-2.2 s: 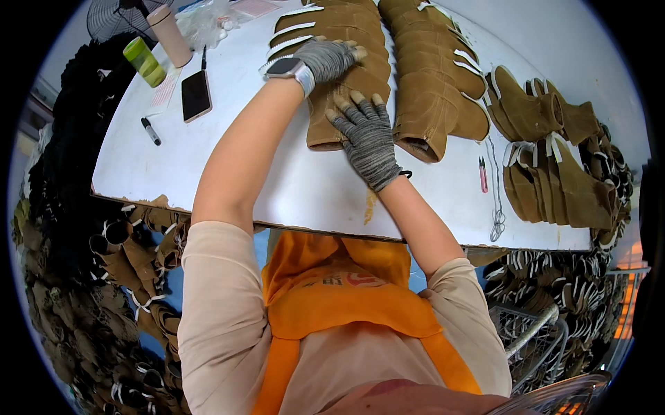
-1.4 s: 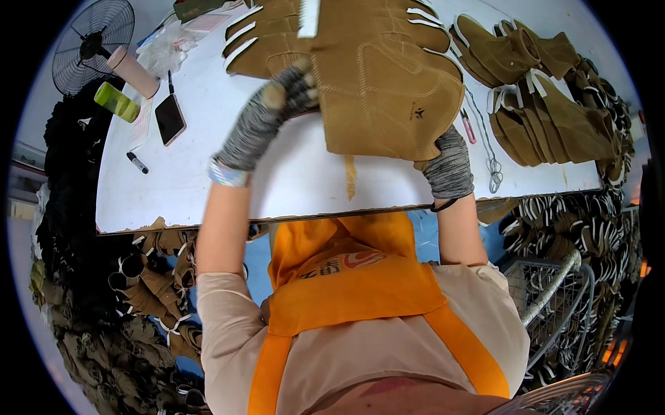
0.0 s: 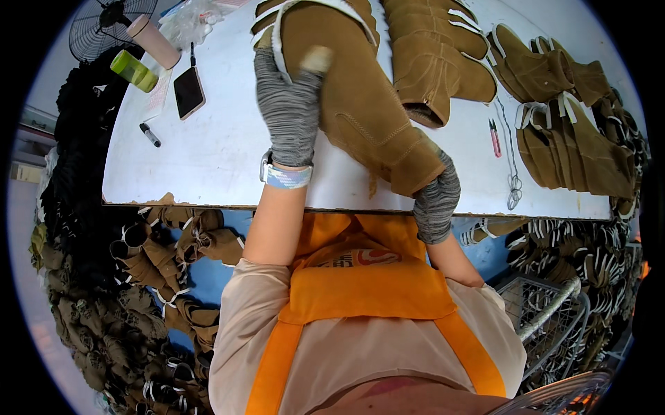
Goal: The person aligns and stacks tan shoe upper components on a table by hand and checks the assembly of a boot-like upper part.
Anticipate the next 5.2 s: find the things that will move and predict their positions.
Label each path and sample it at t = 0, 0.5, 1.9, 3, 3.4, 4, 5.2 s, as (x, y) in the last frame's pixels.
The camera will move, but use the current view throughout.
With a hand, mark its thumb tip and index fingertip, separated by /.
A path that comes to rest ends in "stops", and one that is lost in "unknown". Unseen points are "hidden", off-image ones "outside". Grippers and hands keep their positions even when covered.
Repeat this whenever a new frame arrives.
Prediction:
tan suede boot upper: (359, 99) (387, 104) (421, 147) (271, 142) (264, 136) (269, 136) (308, 90)
tan suede boot upper: (335, 61) (335, 61) (335, 61) (325, 46) (355, 25) (324, 54) (351, 42)
nested stack of tan boot uppers: (313, 2) (313, 2) (313, 2) outside outside (281, 5) (360, 10)
left hand: (319, 51)/(290, 36) (347, 89)/(354, 78) (415, 188)/(415, 128) (235, 150)/(271, 136) (229, 151)/(279, 139) (240, 151)/(268, 136) (202, 103)/(152, 103)
right hand: (429, 164)/(425, 142) (437, 157)/(446, 136) (444, 166)/(472, 118) (306, 30)/outside outside (312, 52)/(298, 12) (367, 108)/(377, 90)

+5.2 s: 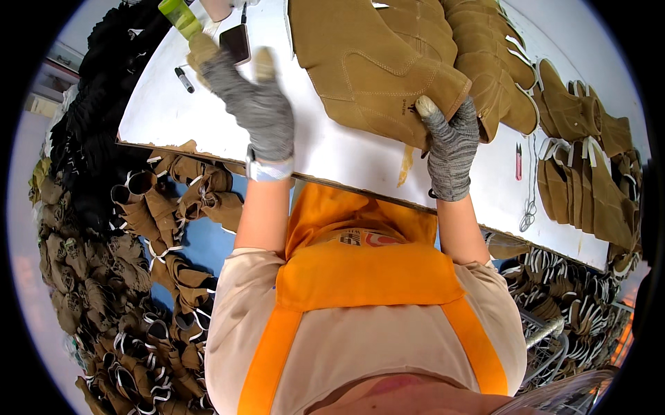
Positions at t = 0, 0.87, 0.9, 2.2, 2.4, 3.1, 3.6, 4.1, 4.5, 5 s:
tan suede boot upper: (369, 67) (404, 59) (404, 60) (376, 68) (381, 79) (391, 83) (353, 85) (369, 84) (353, 87) (332, 69)
left hand: (266, 50)/(212, 37) (361, 39)/(333, 8) (369, 35)/(344, 6) (337, 42)/(351, 47) (342, 52)/(362, 56) (350, 58)/(364, 62) (271, 44)/(302, 31) (247, 88)/(276, 89) (296, 102)/(335, 93) (281, 109)/(324, 92)
right hand: (423, 99)/(431, 86) (451, 101)/(465, 81) (448, 103)/(463, 83) (399, 89)/(406, 67) (387, 79)/(388, 66) (389, 83)/(399, 62) (455, 69)/(452, 52) (418, 53)/(420, 39) (396, 38)/(388, 22) (329, 158)/(334, 140)

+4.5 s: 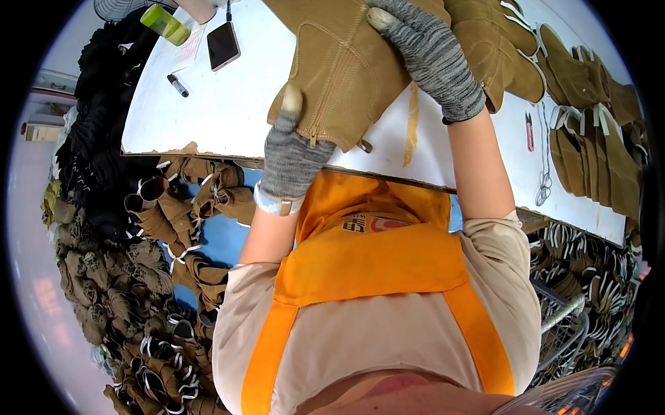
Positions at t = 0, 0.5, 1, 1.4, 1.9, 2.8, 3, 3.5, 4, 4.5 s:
tan suede boot upper: (338, 67) (318, 53) (310, 69) (310, 105) (339, 103) (344, 109) (344, 108) (318, 89) stops
tan suede boot upper: (412, 32) (412, 32) (412, 32) (412, 32) (412, 32) (388, 6) (389, 8) (416, 7) (429, 23) (497, 52)
tan suede boot upper: hidden hidden hidden hidden hidden hidden hidden hidden outside (389, 0)
left hand: (283, 91)/(325, 76) (270, 100)/(315, 77) (288, 117)/(331, 93) (293, 108)/(290, 97) (321, 42)/(308, 57) (318, 52)/(306, 75) (318, 52)/(308, 74) outside outside outside
right hand: (375, 10)/outside (325, 143)/(329, 124) (329, 77)/(333, 70) (322, 97)/(324, 91) (386, 131)/(377, 117) (429, 18)/outside (439, 14)/outside (478, 4)/outside (489, 46)/(494, 33) (514, 93)/(531, 82)

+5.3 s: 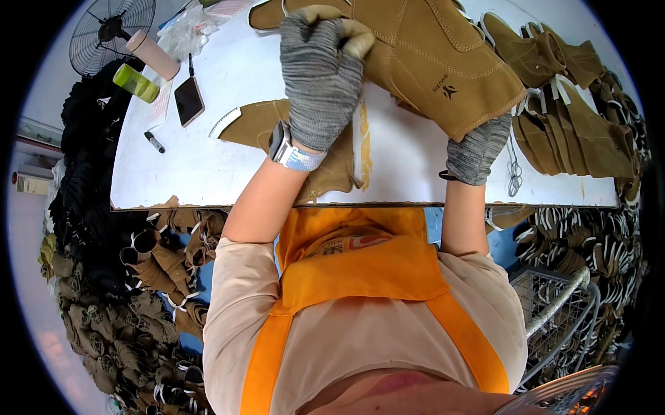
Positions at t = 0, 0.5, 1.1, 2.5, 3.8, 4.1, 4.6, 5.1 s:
tan suede boot upper: (436, 62) (452, 71) (440, 91) (438, 112) (437, 127) (438, 119) (437, 102) (452, 86)
pink thread snips: hidden hidden (487, 133) (431, 121) hidden hidden (486, 141) (486, 141)
left hand: (369, 37)/(355, 26) (401, 84)/(388, 61) (426, 116)/(416, 79) (427, 135)/(428, 120) (393, 111)/(393, 99) (372, 92)/(390, 80) (373, 91)/(383, 77) (382, 108)/(390, 99)
right hand: (498, 120)/(482, 86) (494, 96)/(489, 83) (485, 128)/(492, 131) (436, 137)/(442, 110) (481, 133)/(485, 126) (438, 145)/(438, 124) (424, 124)/(426, 99) (513, 73)/(510, 62)

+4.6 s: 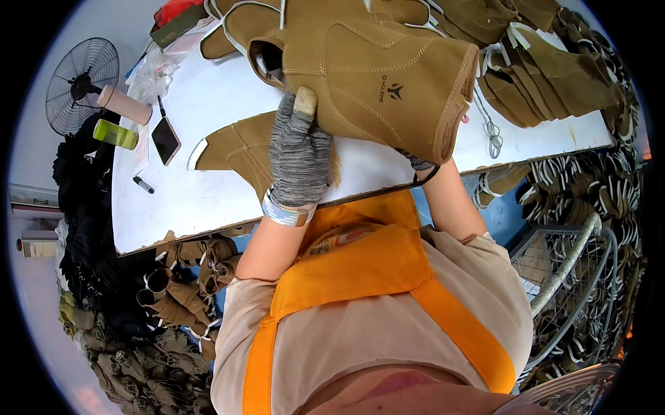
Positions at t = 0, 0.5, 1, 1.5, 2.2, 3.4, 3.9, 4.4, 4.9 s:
tan suede boot upper: (374, 83) (378, 62) (362, 71) (345, 70) (310, 51) (310, 74) (302, 68) (328, 21) (361, 5)
tan suede boot upper: (258, 41) (258, 41) (258, 41) (258, 41) (258, 41) (258, 41) (258, 41) (258, 41) (210, 87)
left hand: (306, 92)/(320, 75) (321, 104)/(334, 94) (317, 127)/(319, 99) (276, 91)/(317, 72) (286, 99)/(316, 84) outside/(264, 3) (304, 5)/outside (208, 108)/(201, 97) (205, 102)/(214, 100)
right hand: (376, 108)/(375, 83) (443, 29)/(441, 20) (423, 50)/(434, 31) (383, 62)/(412, 33) (328, 121)/(323, 111) (333, 151)/(331, 144) (314, 49)/outside outside (390, 4)/outside

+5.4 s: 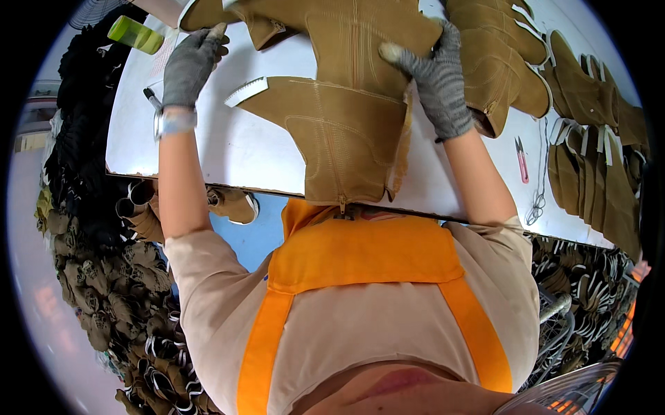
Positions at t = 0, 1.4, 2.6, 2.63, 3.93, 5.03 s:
tan suede boot upper: (359, 41) (343, 98) (338, 84) (338, 84) (301, 80) (301, 80)
tan suede boot upper: (255, 19) (255, 19) (255, 19) (255, 19) (515, 88) (487, 68)
left hand: (224, 27)/(225, 36) (306, 88)/(311, 74) (266, 52)/(230, 37) (268, 50)/(231, 33) (472, 122)/(448, 38) (491, 138)/(483, 86)
right hand: (384, 50)/(418, 24) (400, 92)/(396, 104) (416, 103)/(402, 96) (415, 101)/(401, 95) (519, 99)/(488, 51) (507, 126)/(518, 118)

